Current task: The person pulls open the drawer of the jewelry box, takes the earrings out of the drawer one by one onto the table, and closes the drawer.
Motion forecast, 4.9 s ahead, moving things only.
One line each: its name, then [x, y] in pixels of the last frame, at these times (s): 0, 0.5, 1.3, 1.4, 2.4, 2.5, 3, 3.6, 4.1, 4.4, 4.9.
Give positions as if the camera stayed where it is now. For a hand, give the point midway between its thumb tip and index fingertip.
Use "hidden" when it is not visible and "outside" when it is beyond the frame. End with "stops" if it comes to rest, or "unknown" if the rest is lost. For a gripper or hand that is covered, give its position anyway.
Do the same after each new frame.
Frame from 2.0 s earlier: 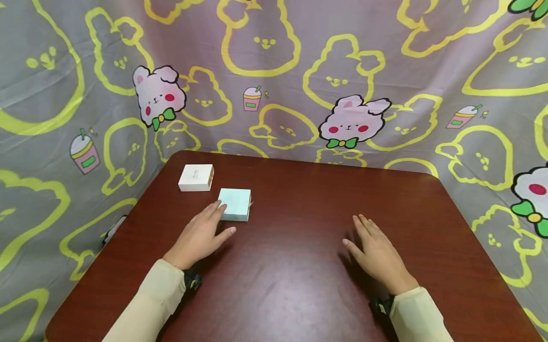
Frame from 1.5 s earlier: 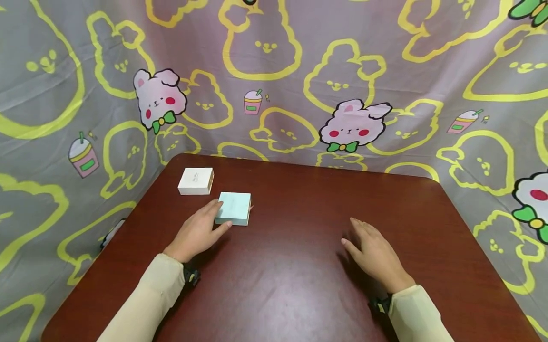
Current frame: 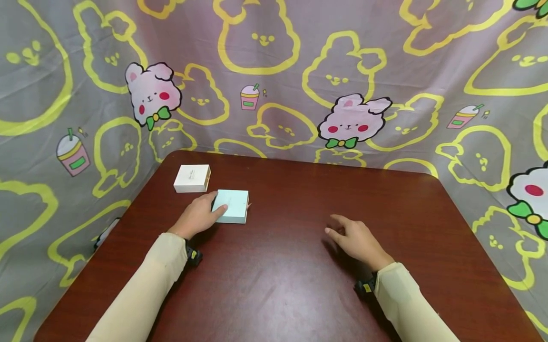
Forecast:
light blue jewelry box with sliding drawer: [231, 206] [233, 205] [240, 208] [241, 209] [255, 213] [257, 214] [262, 216] [269, 219] [272, 220] [274, 221] [277, 223]
left hand: [220, 198] [223, 197] [231, 200] [232, 200] [244, 202] [246, 203] [251, 205] [258, 207] [261, 209] [263, 210] [265, 212]
right hand: [327, 223] [319, 220] [310, 221] [308, 222] [298, 222] [297, 222] [293, 223] stops

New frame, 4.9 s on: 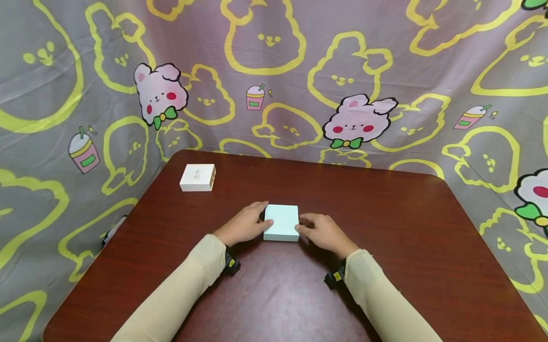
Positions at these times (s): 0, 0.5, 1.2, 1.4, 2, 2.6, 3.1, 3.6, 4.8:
light blue jewelry box with sliding drawer: [282, 222] [284, 224] [290, 227] [291, 229] [298, 231] [305, 235] [311, 237] [320, 240] [334, 246]
left hand: [270, 211] [272, 213] [278, 219] [280, 220] [286, 224] [293, 226] [298, 230] [307, 233] [322, 240]
right hand: [296, 223] [297, 224] [303, 228] [306, 229] [312, 232] [319, 235] [325, 237] [334, 240] [350, 246]

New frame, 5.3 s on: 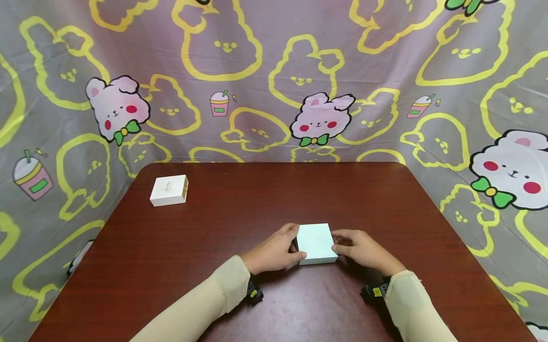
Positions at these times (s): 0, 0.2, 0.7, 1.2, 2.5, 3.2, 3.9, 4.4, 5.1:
light blue jewelry box with sliding drawer: [316, 243] [319, 244] [324, 247] [329, 249] [331, 250] stops
left hand: [303, 240] [305, 240] [311, 243] [316, 245] [317, 245] [320, 248] stops
right hand: [330, 241] [332, 242] [339, 246] [344, 247] [347, 249] [349, 251] [351, 252] stops

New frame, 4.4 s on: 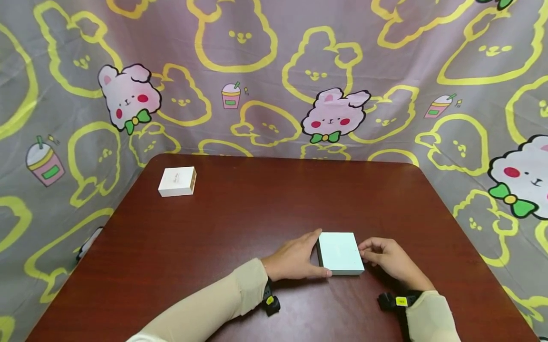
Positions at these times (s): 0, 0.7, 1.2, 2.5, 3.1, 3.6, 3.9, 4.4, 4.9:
right hand: [359, 254] [362, 255] [364, 255] [372, 253] [375, 253] [377, 253] [379, 253] [384, 254] [386, 254]

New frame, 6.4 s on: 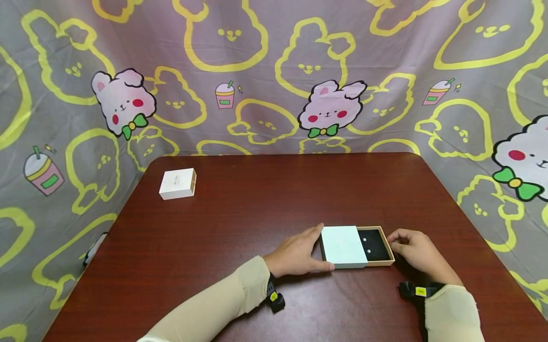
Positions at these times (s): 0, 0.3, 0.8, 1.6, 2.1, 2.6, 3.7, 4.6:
right hand: [389, 246] [389, 245] [389, 245] [393, 243] [394, 243] [390, 239] [379, 239] [369, 240]

